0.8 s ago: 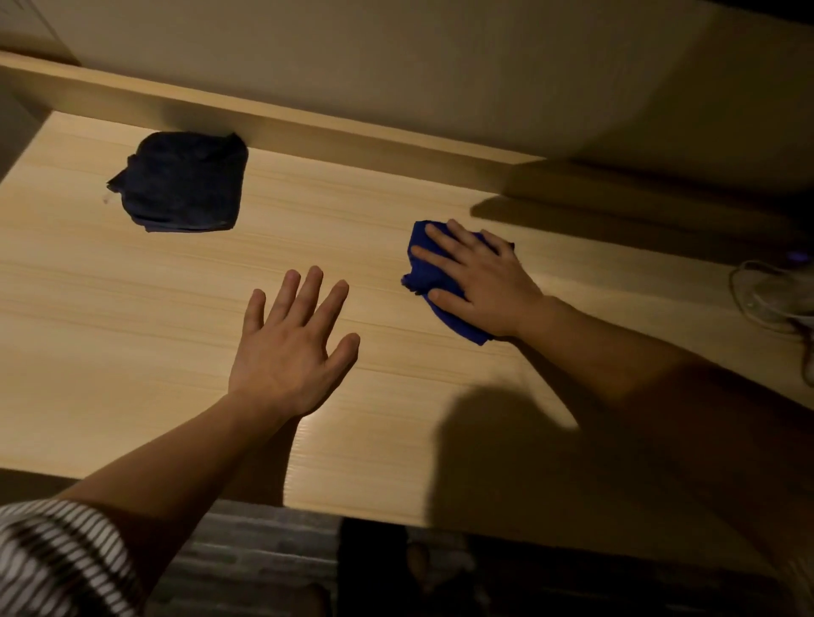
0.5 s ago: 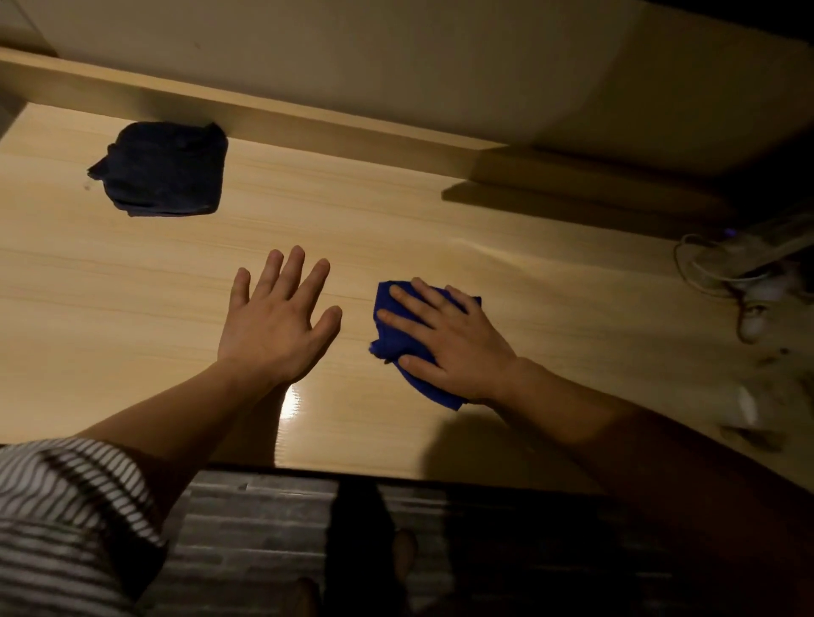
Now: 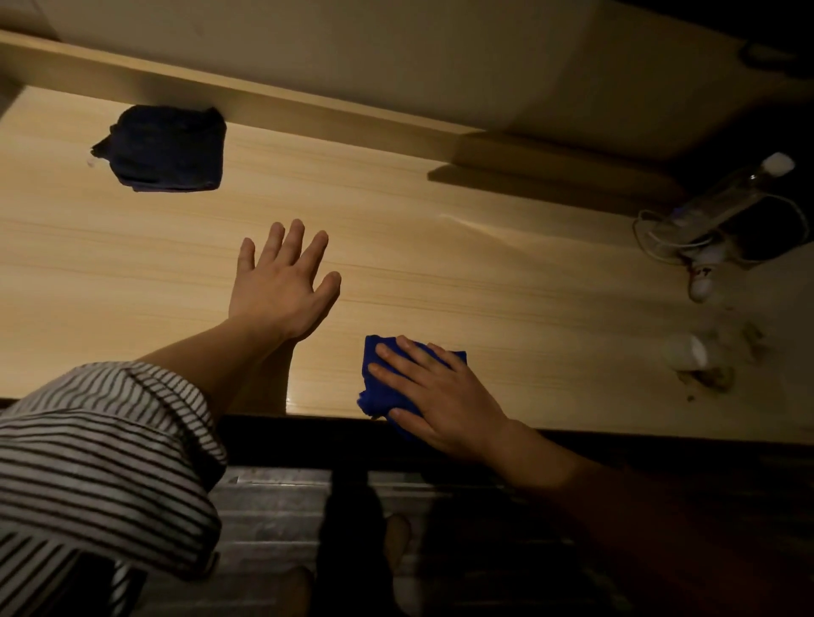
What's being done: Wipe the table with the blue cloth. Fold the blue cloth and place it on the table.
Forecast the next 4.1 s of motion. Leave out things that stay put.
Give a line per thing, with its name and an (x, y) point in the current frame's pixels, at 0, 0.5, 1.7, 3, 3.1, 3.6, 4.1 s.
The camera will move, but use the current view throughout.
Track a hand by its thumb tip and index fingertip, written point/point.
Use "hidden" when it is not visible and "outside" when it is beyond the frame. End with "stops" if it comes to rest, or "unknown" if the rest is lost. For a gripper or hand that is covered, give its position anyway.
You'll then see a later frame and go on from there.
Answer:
bright blue cloth: (407, 377) (463, 285) (466, 276) (268, 276) (226, 242) (3, 164) (25, 110)
left hand: (336, 267)/(319, 226) (336, 267)/(320, 226) (335, 267)/(321, 226) (246, 248)/(289, 254) (176, 213)/(237, 207) outside outside
right hand: (390, 407)/(374, 360) (463, 265)/(452, 243) (448, 282)/(440, 245) (281, 229)/(286, 166) (281, 168)/(286, 224) (47, 101)/(64, 135) (61, 102)/(94, 96)

